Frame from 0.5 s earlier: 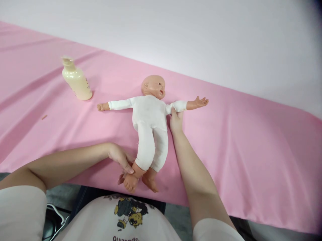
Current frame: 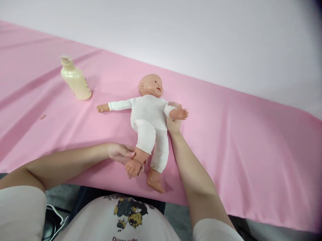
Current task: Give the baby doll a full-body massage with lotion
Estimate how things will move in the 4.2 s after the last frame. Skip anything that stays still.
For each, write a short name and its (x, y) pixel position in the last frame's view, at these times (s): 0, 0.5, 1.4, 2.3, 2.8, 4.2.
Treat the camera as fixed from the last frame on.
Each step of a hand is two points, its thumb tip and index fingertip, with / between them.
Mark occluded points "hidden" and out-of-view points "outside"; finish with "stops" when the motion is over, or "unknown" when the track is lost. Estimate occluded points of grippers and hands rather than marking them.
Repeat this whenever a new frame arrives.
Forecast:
left hand: (135, 154)/(145, 167) (138, 143)/(149, 153) (135, 153)/(147, 165) (140, 141)/(147, 149) (136, 175)/(148, 174) (139, 141)/(146, 158)
right hand: (166, 111)/(166, 105) (159, 114)/(157, 109) (175, 107)/(174, 105) (158, 116)/(157, 110) (178, 108)/(176, 107) (165, 110)/(166, 107)

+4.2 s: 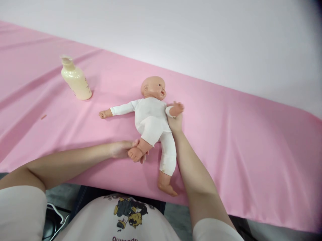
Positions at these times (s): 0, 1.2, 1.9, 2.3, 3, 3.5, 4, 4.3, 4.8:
baby doll in white: (152, 118) (148, 116) (149, 117) (150, 117) (146, 115) (151, 118) (150, 116) (149, 114) (147, 113)
left hand: (139, 141)/(146, 158) (138, 139)/(148, 152) (135, 166)/(143, 177) (136, 156)/(146, 170) (139, 149)/(147, 159) (126, 176)/(141, 180) (136, 151)/(144, 154) (137, 143)/(146, 149) (139, 144)/(148, 148)

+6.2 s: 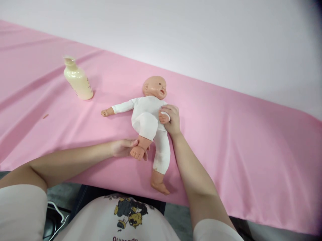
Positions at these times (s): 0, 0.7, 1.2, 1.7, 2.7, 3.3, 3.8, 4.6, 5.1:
left hand: (137, 140)/(147, 150) (129, 178)/(143, 179) (137, 155)/(146, 168) (138, 142)/(145, 154) (122, 187)/(137, 191) (129, 154)/(140, 165) unknown
right hand: (160, 116)/(159, 111) (176, 108)/(179, 107) (178, 109)/(181, 107) (165, 112)/(168, 107) (177, 110)/(181, 108) (168, 111)/(169, 107) (159, 118)/(156, 112) (175, 109)/(178, 108) unknown

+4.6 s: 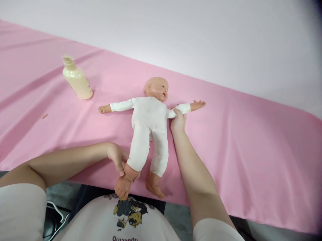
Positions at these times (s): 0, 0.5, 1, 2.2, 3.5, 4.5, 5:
left hand: (114, 183)/(141, 184) (130, 158)/(143, 166) (137, 142)/(147, 152) (134, 170)/(137, 181) (133, 164)/(143, 169) (135, 151)/(140, 159) unknown

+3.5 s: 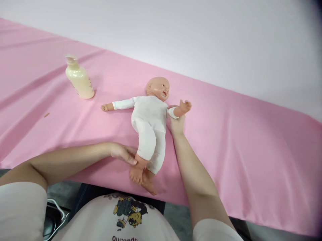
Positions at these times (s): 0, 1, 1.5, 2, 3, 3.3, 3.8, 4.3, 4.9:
left hand: (134, 164)/(144, 169) (137, 151)/(140, 159) unknown

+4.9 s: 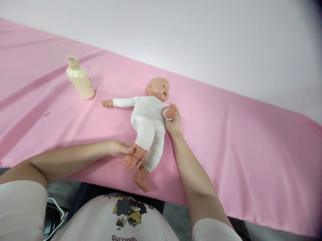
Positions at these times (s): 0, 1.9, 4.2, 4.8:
left hand: (132, 151)/(139, 164) (135, 128)/(139, 147) (174, 102)/(173, 96) (173, 105)/(176, 103)

